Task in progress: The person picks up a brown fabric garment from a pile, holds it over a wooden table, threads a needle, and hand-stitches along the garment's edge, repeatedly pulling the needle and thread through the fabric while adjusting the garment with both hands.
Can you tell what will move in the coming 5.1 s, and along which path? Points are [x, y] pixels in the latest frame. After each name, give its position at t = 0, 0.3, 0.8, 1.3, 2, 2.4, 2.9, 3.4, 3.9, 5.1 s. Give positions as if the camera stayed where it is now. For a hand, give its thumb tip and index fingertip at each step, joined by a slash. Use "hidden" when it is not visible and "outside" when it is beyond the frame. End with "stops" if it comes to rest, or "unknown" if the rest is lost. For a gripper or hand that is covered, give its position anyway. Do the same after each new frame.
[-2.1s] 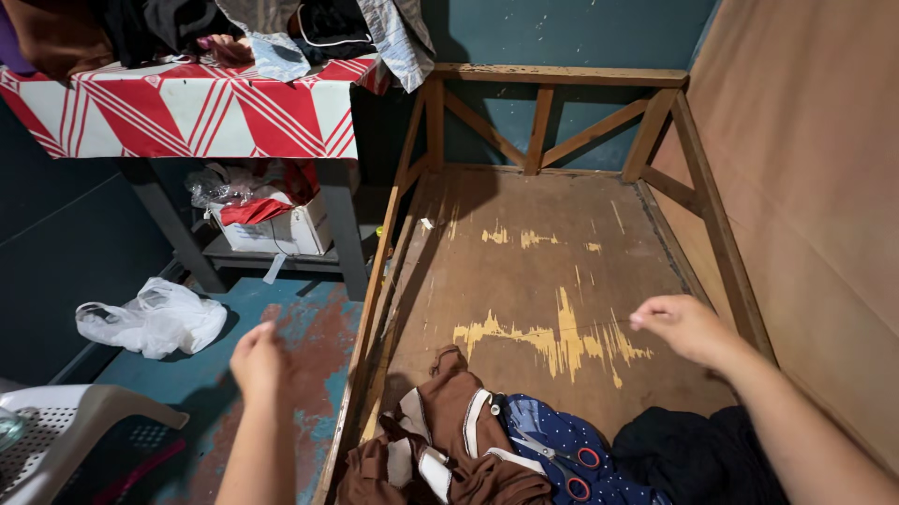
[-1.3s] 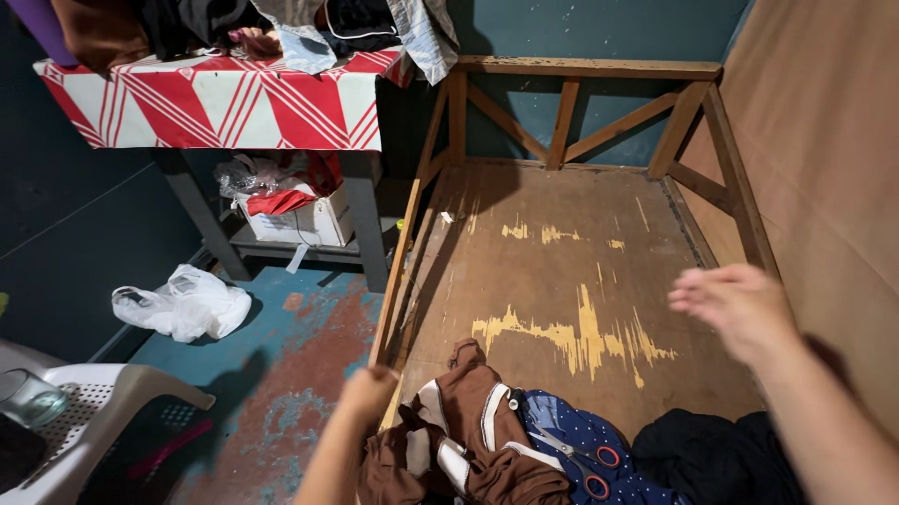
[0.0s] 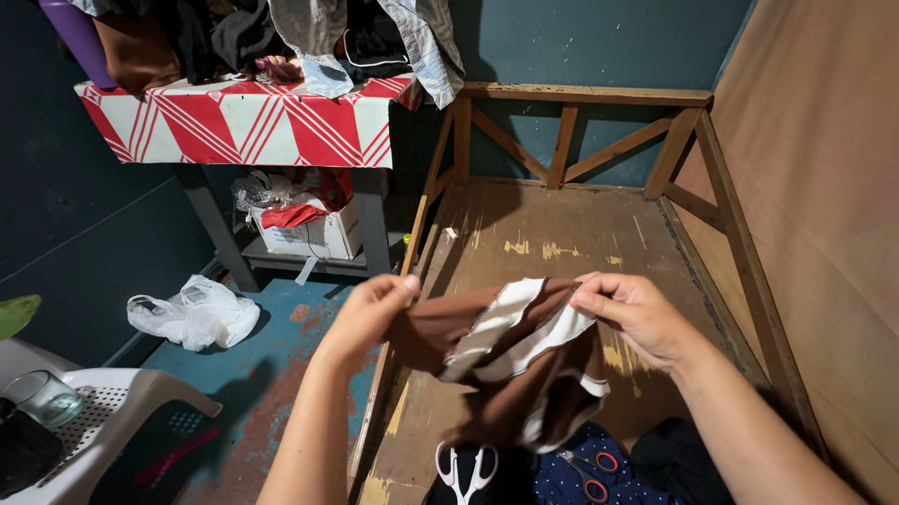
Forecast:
brown garment with white stripes: [513, 353] [517, 372] [489, 350] [487, 345] [514, 353] [506, 383] [481, 373] [474, 368] [488, 365] [505, 361]
left hand: [410, 282]/[416, 295] [454, 281]/[455, 307] [469, 236]/[483, 247] [462, 220]/[478, 233] [431, 239]/[440, 260] [511, 357]/[514, 331] [458, 250]/[478, 272] [445, 251]/[464, 265] [499, 281]/[509, 285] [480, 282]/[489, 266]
right hand: [582, 298]/[575, 303] [563, 305]/[557, 310] [503, 315]/[520, 309] [521, 288]/[518, 281] [529, 299]/[528, 308] [537, 296]/[519, 313] [545, 291]/[526, 294] [502, 311]/[501, 294] [568, 269]/[550, 272] [554, 281]/[552, 284]

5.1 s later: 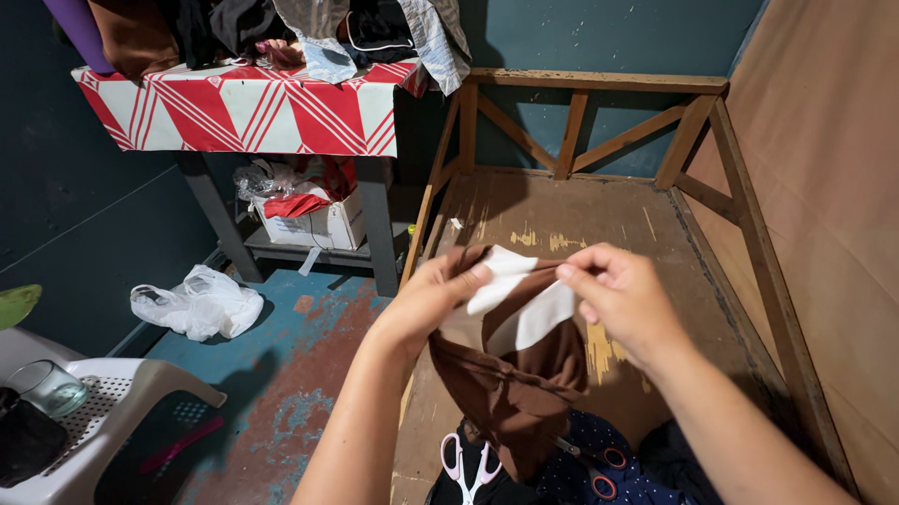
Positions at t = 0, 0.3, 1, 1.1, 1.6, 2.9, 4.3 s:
brown garment with white stripes: [513, 351] [533, 344] [517, 342] [519, 346] [508, 334] [472, 379] [481, 356]
left hand: [488, 271]/[497, 254] [474, 303]/[493, 286] [450, 249]/[467, 235] [451, 251]/[467, 243] [448, 247]/[476, 247] [490, 318]/[504, 309] [463, 284]/[492, 264]
right hand: [563, 271]/[561, 273] [603, 250]/[600, 255] [578, 281]/[581, 280] [579, 279]/[583, 280] [571, 282]/[573, 285] [523, 301]/[518, 309] [521, 302]/[517, 307]

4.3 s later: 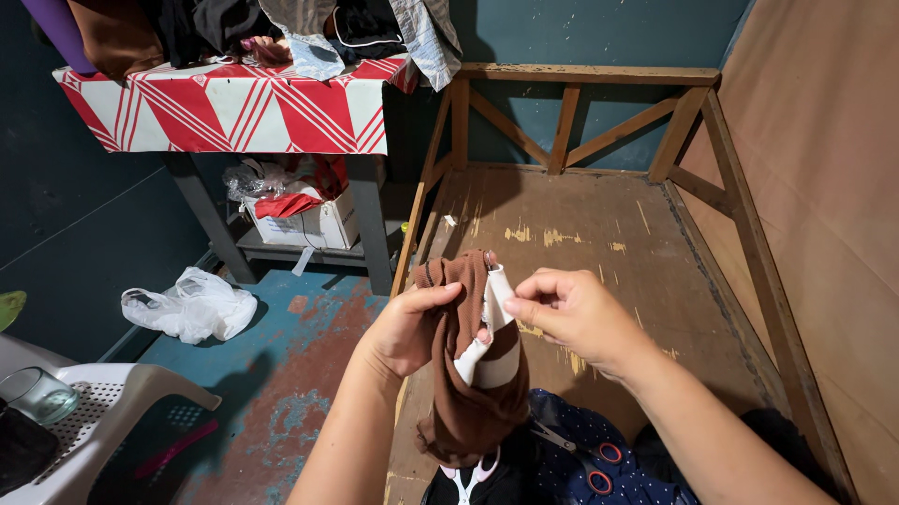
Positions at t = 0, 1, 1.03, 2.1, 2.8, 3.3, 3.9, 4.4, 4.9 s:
brown garment with white stripes: [475, 358] [509, 325] [509, 325] [515, 338] [503, 333] [507, 341] [577, 341] [547, 328] [513, 367]
left hand: [454, 285]/[484, 263] [428, 234]/[452, 233] [433, 233]/[455, 232] [484, 245]/[499, 254] [482, 233]/[494, 237] [483, 252]/[492, 263] [504, 328]/[494, 327] [450, 269]/[455, 284] [477, 266]/[488, 277]
right hand: [514, 302]/[511, 306] [576, 279]/[557, 289] [579, 277]/[559, 289] [586, 246]/[579, 266] [534, 283]/[540, 267] [595, 252]/[584, 262] [670, 220]/[651, 231] [688, 229]/[674, 240] [622, 263]/[612, 261]

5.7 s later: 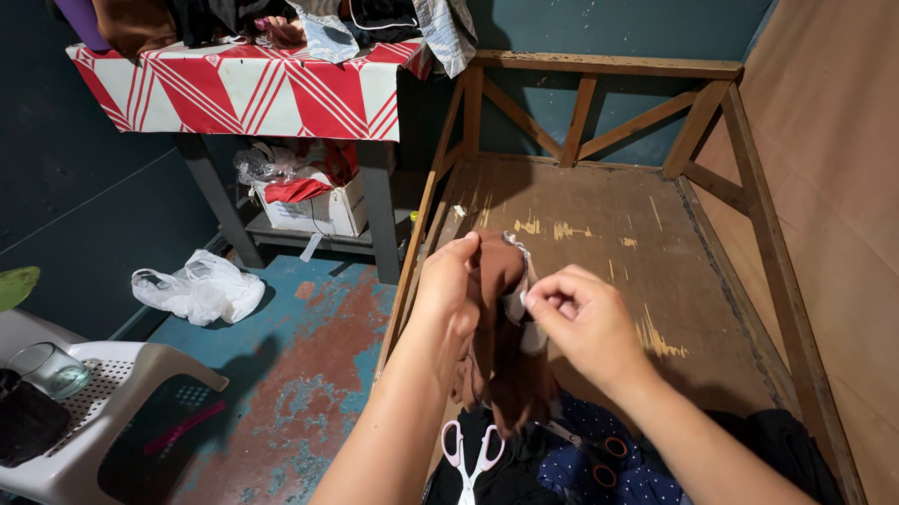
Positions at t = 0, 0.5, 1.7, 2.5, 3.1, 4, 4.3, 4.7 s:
brown garment with white stripes: [506, 330] [515, 321] [581, 338] [584, 337] [530, 324] [518, 367] [493, 374] [492, 366]
left hand: [471, 235]/[484, 235] [477, 241]/[498, 235] [432, 259]/[443, 265] [555, 346]/[543, 328] [442, 274]/[451, 282] [520, 283]/[529, 287] [489, 289]/[497, 300] [486, 277]/[495, 288]
right hand: [530, 302]/[533, 303] [546, 277]/[542, 272] [699, 257]/[693, 252] [623, 252]/[624, 249] [606, 258]/[605, 261] [636, 252]/[611, 242] [819, 191]/[799, 164] [576, 286]/[558, 285]

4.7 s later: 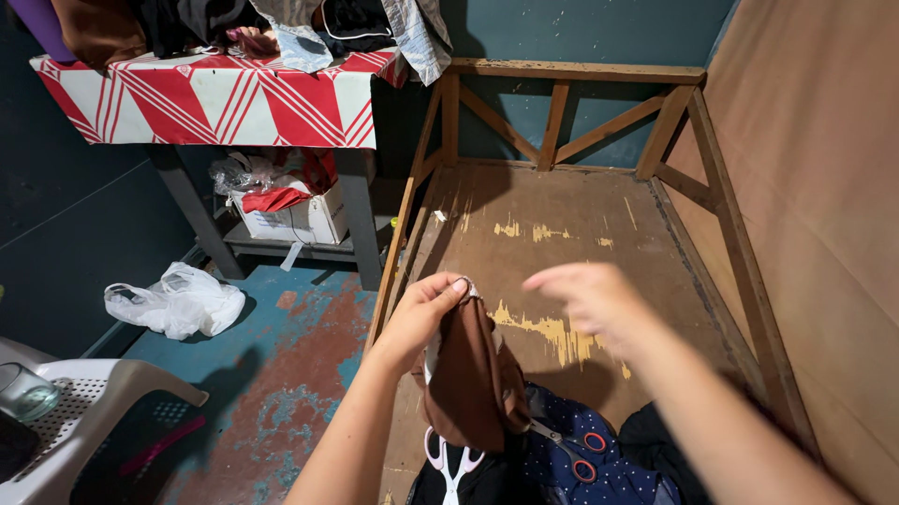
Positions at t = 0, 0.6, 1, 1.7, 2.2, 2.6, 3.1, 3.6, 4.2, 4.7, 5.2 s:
brown garment with white stripes: [471, 372] [464, 374] [457, 378] [493, 351] [526, 338] [521, 335] [509, 364] [551, 337] [512, 332] [472, 392] [482, 391]
left hand: [462, 284]/[472, 294] [463, 282]/[473, 292] [460, 285]/[471, 294] [475, 276]/[472, 271] [514, 320]/[499, 309] [458, 275]/[468, 278] [475, 284]/[490, 292] [521, 394]/[502, 367] [400, 305]/[414, 302] [462, 320]/[468, 298] [504, 318]/[509, 325]
right hand: [550, 290]/[533, 289] [549, 286]/[549, 284] [785, 210]/[776, 206] [536, 280]/[533, 283] [564, 263]/[557, 266] [593, 269]/[588, 276] [565, 280]/[570, 297] [585, 252]/[584, 269] [612, 257]/[616, 274] [521, 313]/[524, 322] [516, 313]/[518, 321]

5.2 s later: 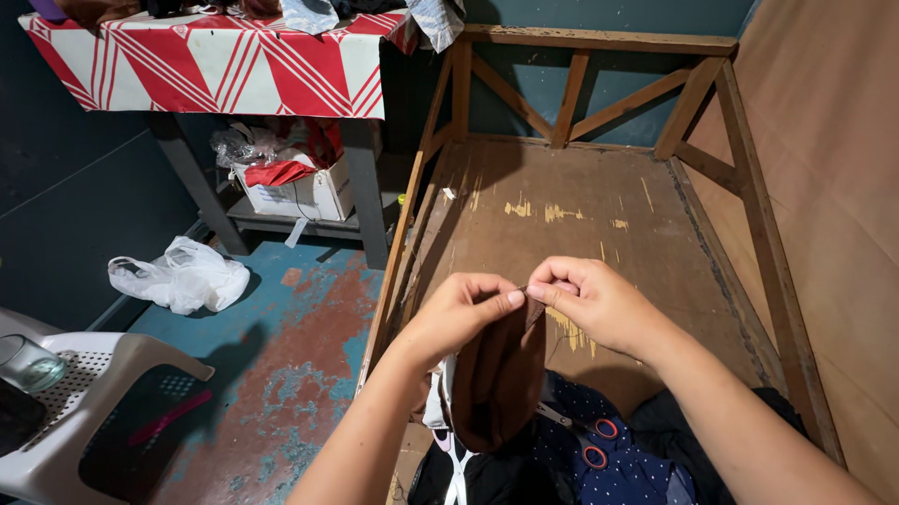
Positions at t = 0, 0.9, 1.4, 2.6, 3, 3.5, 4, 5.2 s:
brown garment with white stripes: [494, 372] [490, 359] [482, 364] [479, 363] stops
left hand: [520, 297]/[525, 304] [519, 286]/[522, 285] [511, 283]/[516, 281] [502, 280]/[507, 277] [502, 279]/[506, 274] [503, 278]/[506, 272] [505, 280]/[508, 276] [505, 274]/[506, 266]
right hand: [533, 292]/[534, 301] [535, 283]/[534, 281] [530, 291]/[530, 297] [537, 283]/[531, 299] [523, 293]/[519, 318] [525, 295]/[519, 316] [524, 297]/[520, 318] [522, 278]/[518, 300]

